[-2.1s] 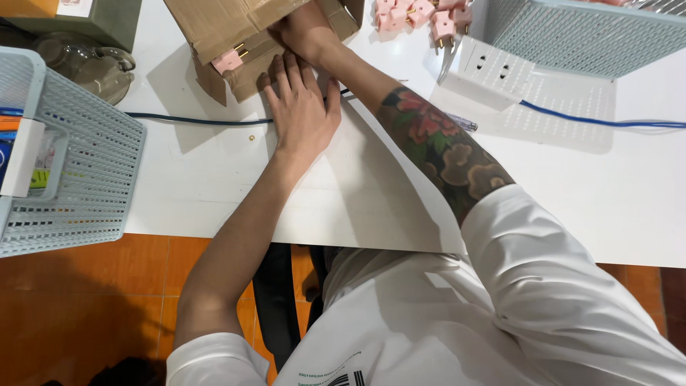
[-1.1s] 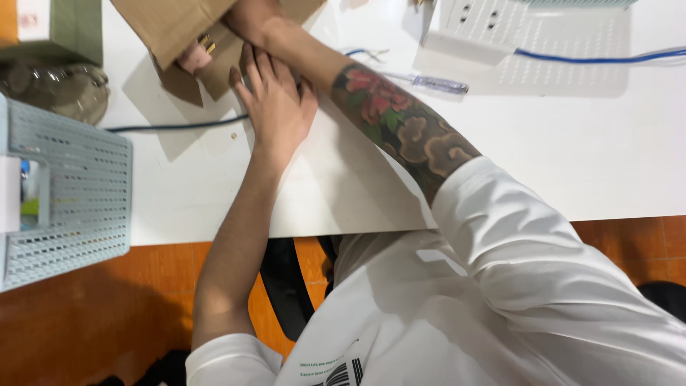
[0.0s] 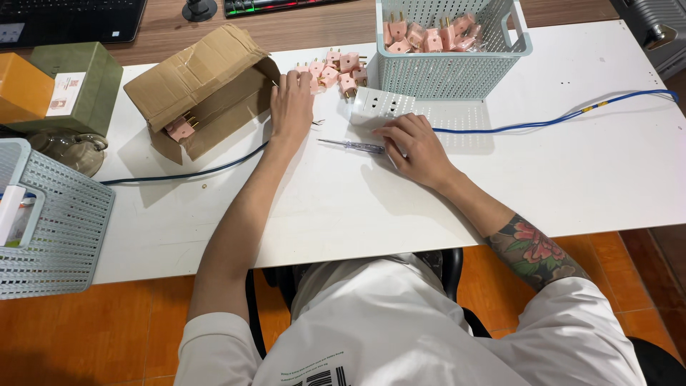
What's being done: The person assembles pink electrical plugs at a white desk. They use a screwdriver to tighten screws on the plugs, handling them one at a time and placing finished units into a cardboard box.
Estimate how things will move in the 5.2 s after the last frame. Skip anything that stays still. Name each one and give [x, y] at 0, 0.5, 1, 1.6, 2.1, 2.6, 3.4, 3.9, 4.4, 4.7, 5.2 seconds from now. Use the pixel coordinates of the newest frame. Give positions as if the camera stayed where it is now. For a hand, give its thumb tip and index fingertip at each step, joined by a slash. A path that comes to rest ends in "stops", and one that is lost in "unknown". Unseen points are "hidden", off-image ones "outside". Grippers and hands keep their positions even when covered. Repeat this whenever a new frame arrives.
pink two-pin plug: [310, 84] [330, 123] [341, 138] stops
left hand: [311, 98]/[308, 79] [319, 124]/[319, 107] [331, 141]/[337, 126] [332, 144]/[341, 129] [345, 156]/[341, 128] stops
right hand: [385, 139]/[378, 134] [368, 133]/[363, 120] [353, 145]/[352, 130] [353, 146]/[352, 130] [351, 149]/[352, 131] [350, 150]/[350, 132] stops

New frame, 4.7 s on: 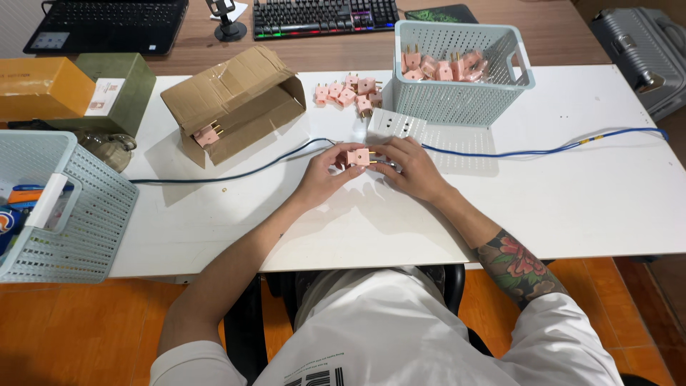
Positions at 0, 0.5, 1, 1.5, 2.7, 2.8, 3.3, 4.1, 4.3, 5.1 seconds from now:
left hand: [366, 170]/[362, 145] [365, 169]/[362, 144] [364, 170]/[362, 146] [366, 171]/[362, 149] [357, 170]/[358, 152] [355, 170]/[355, 152] [354, 177]/[355, 158] stops

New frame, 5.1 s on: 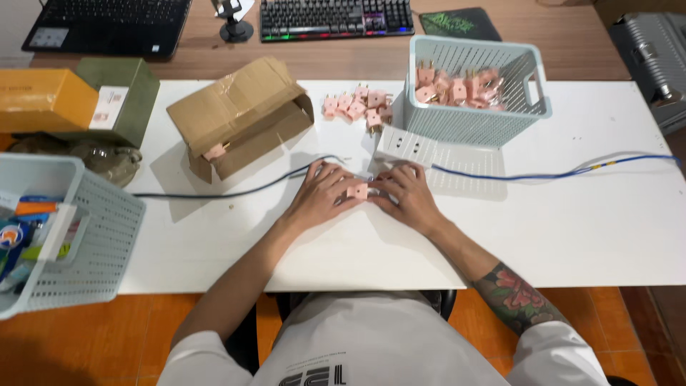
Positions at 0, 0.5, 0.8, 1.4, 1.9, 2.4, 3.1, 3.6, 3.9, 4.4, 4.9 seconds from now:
clear-handled tester screwdriver: [370, 178] [370, 178] [370, 178] [370, 178] [370, 178] [370, 178] [370, 178] [370, 178] [377, 180] [409, 171] [390, 185]
right hand: [368, 199]/[370, 184] [368, 201]/[372, 186] [369, 203]/[373, 188] [369, 206]/[372, 190] [364, 209]/[366, 191] [363, 205]/[366, 191] [364, 204]/[366, 189] [369, 199]/[372, 183] [384, 189]/[389, 178] [401, 174]/[405, 169] [394, 186]/[393, 165]

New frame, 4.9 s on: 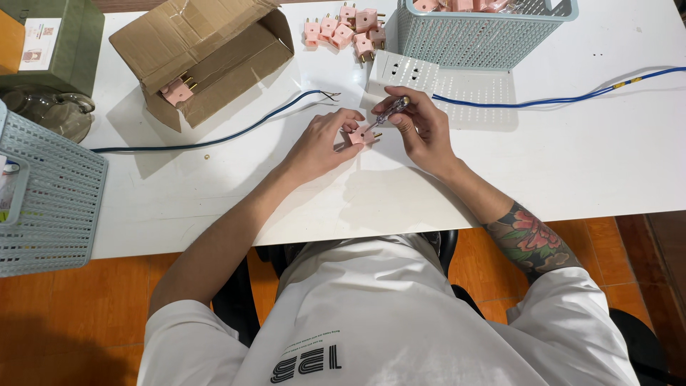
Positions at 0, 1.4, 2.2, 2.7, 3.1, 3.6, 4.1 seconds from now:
clear-handled tester screwdriver: [386, 115] [366, 113] [374, 118] [381, 118] [376, 123] [373, 126] [374, 119]
right hand: [391, 114]/[388, 88] [371, 109]/[366, 88] [383, 112]/[374, 87] [377, 119]/[380, 93] [377, 121]/[372, 104] [374, 121]/[368, 104] [381, 111]/[370, 91]

